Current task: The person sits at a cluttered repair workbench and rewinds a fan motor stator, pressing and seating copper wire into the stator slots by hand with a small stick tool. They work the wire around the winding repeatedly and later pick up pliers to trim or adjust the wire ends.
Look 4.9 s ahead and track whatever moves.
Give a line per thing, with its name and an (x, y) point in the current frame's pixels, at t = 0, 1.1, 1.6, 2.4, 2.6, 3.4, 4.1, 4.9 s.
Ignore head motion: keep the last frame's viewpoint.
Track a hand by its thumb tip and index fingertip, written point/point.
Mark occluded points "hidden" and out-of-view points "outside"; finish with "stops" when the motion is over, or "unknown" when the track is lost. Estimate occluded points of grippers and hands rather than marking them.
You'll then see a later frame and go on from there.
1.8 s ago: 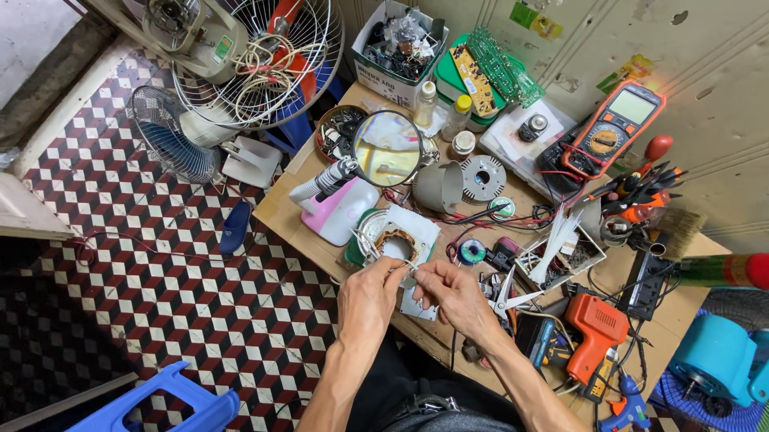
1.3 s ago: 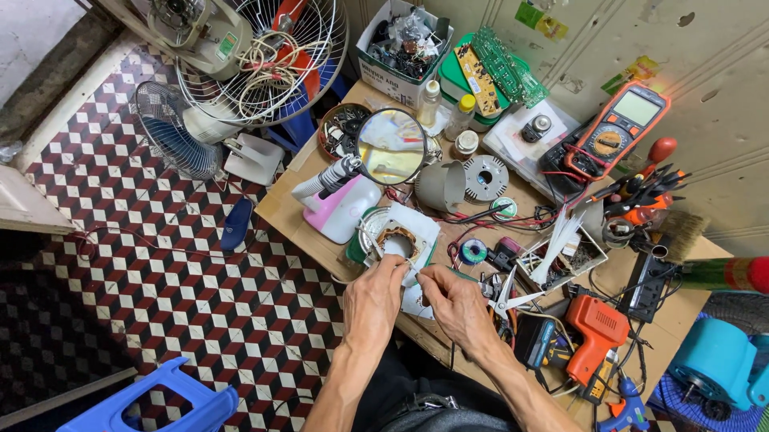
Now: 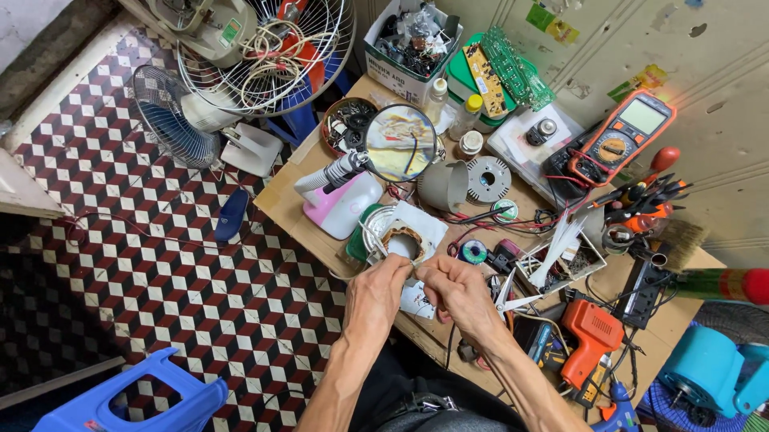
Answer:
left hand: (406, 267)/(401, 263) (405, 271)/(397, 261) (409, 272)/(400, 267) (410, 275)/(400, 267) (408, 274)/(400, 264) (410, 275)/(402, 262) (407, 313)/(398, 297) (400, 270)/(414, 274)
right hand: (423, 273)/(419, 286) (421, 275)/(419, 285) (422, 277)/(422, 290) (427, 263)/(425, 261) (426, 264)/(423, 264) (426, 263)/(422, 264) (441, 258)/(436, 252) (431, 253)/(427, 254)

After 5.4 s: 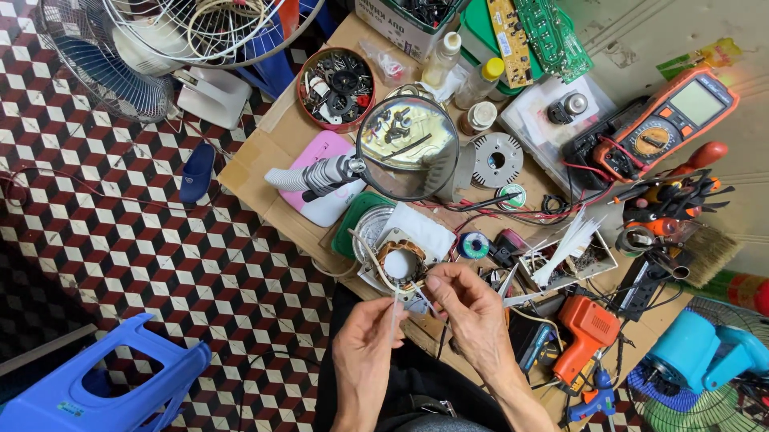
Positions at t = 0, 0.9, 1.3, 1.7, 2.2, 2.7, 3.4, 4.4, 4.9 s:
white cable tie: (424, 298) (410, 294) (405, 292) (408, 300) (407, 299) (409, 295) (410, 296) hidden hidden
left hand: (395, 310)/(398, 302) (401, 312)/(400, 292) (397, 309)/(399, 293) (399, 308)/(396, 291) (400, 308)/(396, 295) (402, 305)/(398, 288) (401, 303)/(399, 294) (395, 301)/(399, 290) (406, 304)/(396, 280)
right hand: (433, 282)/(427, 279) (422, 293)/(418, 297) (417, 291)/(414, 297) (417, 301)/(413, 309) (415, 304)/(416, 311) (417, 298)/(417, 312) (422, 306)/(412, 314) (414, 287)/(410, 301) (490, 304)/(473, 303)

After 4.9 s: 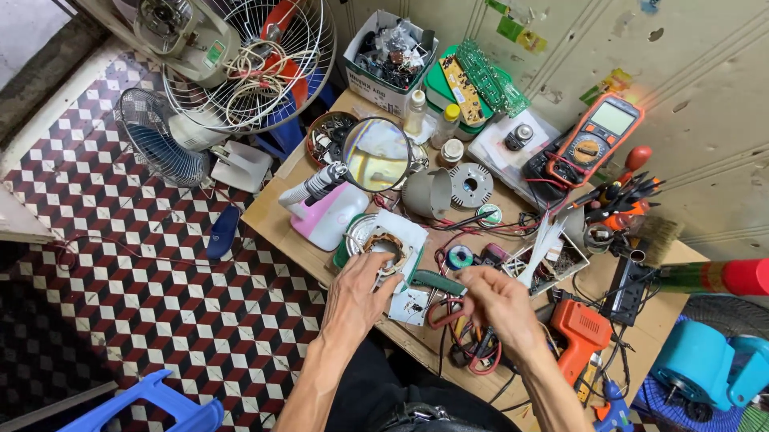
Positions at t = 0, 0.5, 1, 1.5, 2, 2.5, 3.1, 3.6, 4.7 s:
fan motor stator with copper windings: (384, 252) (385, 252) (391, 253) (395, 254) (392, 251) (388, 248) (390, 247) (387, 241) (395, 237)
white cable tie: hidden hidden (411, 279) (418, 282) (431, 306) (426, 290) (417, 282) hidden hidden
left hand: (397, 277)/(387, 258) (398, 276)/(388, 263) (398, 273)/(381, 249) (401, 273)/(386, 250) (399, 273)/(393, 256) (393, 274)/(394, 257) (389, 272)/(385, 271) (404, 257)/(393, 247) (409, 254)/(399, 243)
right hand: (467, 277)/(455, 281) (426, 272)/(417, 288) (418, 281)/(416, 287) (424, 283)/(421, 287) (418, 281)/(416, 298) (405, 266)/(415, 284) (399, 265)/(406, 276) (461, 263)/(454, 283) (445, 273)/(440, 278)

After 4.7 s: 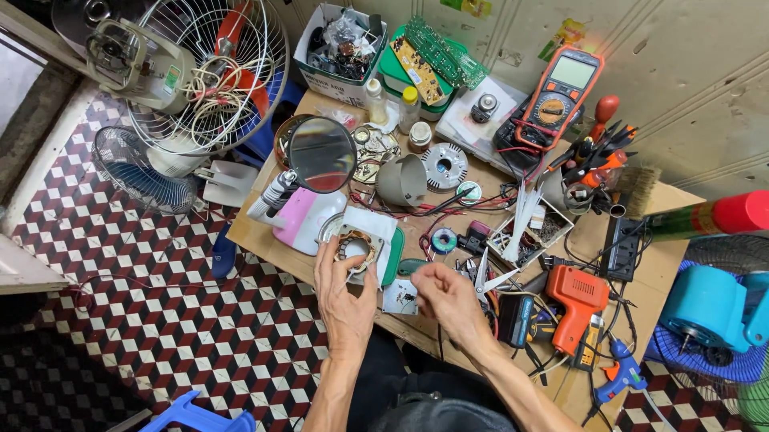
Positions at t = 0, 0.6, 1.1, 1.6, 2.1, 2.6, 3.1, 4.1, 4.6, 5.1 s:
fan motor stator with copper windings: (356, 252) (354, 253) (353, 252) (349, 252) (351, 251) (354, 248) (358, 250) (336, 260) (336, 260) (347, 261)
scissors with red and black handles: (479, 289) (479, 289) (479, 289) (479, 289) (479, 289) (479, 289) (479, 289) (505, 307) (466, 282) (445, 297)
left hand: (372, 268)/(360, 258) (369, 272)/(362, 260) (368, 273)/(360, 262) (366, 273)/(357, 263) (366, 272)/(359, 262) (367, 271)/(359, 255) (371, 269)/(363, 256) (394, 312)/(386, 272) (455, 316)/(463, 281) (330, 241)/(326, 228)
right hand: (416, 278)/(413, 284) (381, 262)/(376, 249) (378, 264)/(377, 253) (375, 267)/(374, 253) (371, 268)/(374, 256) (396, 275)/(393, 255) (460, 319)/(488, 315) (541, 339)/(557, 331) (459, 343)/(479, 295) (430, 326)/(451, 327)

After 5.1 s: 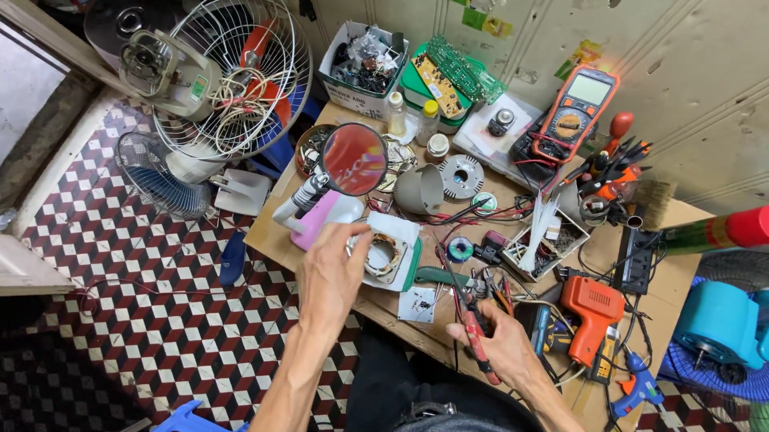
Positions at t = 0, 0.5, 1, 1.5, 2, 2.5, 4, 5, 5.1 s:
scissors with red and black handles: (465, 302) (459, 303) (429, 249) (429, 246) (440, 297) (435, 293) (432, 281) (485, 270) (485, 272)
left hand: (365, 236)/(361, 224) (386, 263)/(382, 260) (385, 262)/(380, 264) (389, 266)/(380, 267) (387, 265)/(382, 263) (389, 266)/(385, 265) (392, 278)/(386, 265) stops
right hand: (451, 329)/(471, 331) (445, 322)/(463, 327) (405, 268)/(408, 264) (403, 267)/(407, 265) (434, 325)/(456, 306) (429, 321)/(446, 292) (431, 308)/(450, 280) (465, 283)/(487, 295) (477, 287)/(499, 301)

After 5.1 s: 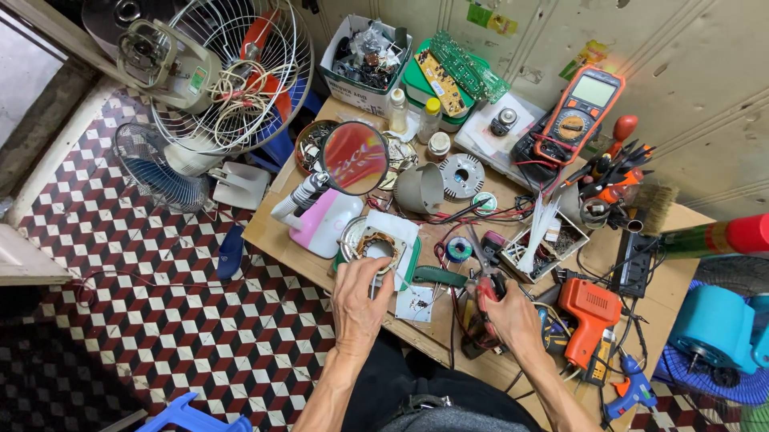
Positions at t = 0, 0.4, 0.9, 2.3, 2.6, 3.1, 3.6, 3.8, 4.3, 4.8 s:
scissors with red and black handles: (487, 271) (486, 274) (475, 273) (477, 275) (477, 274) (470, 305) (425, 335) (422, 331) (472, 302) (467, 296)
left hand: (389, 274)/(385, 258) (387, 275)/(386, 257) (360, 289)/(353, 263) (383, 277)/(375, 270) (382, 277)/(376, 271) (382, 272)/(377, 267) (379, 265)/(375, 266) (379, 266)/(374, 266) (384, 276)/(376, 267) (379, 279)/(374, 269)
right hand: (478, 287)/(501, 301) (480, 307)/(511, 293) (461, 296)/(469, 293) (475, 307)/(499, 303) (475, 309)/(499, 300) (462, 326)/(480, 326) (436, 344)/(430, 376) (433, 337)/(427, 370) (480, 324)/(501, 299) (394, 271)/(402, 278)

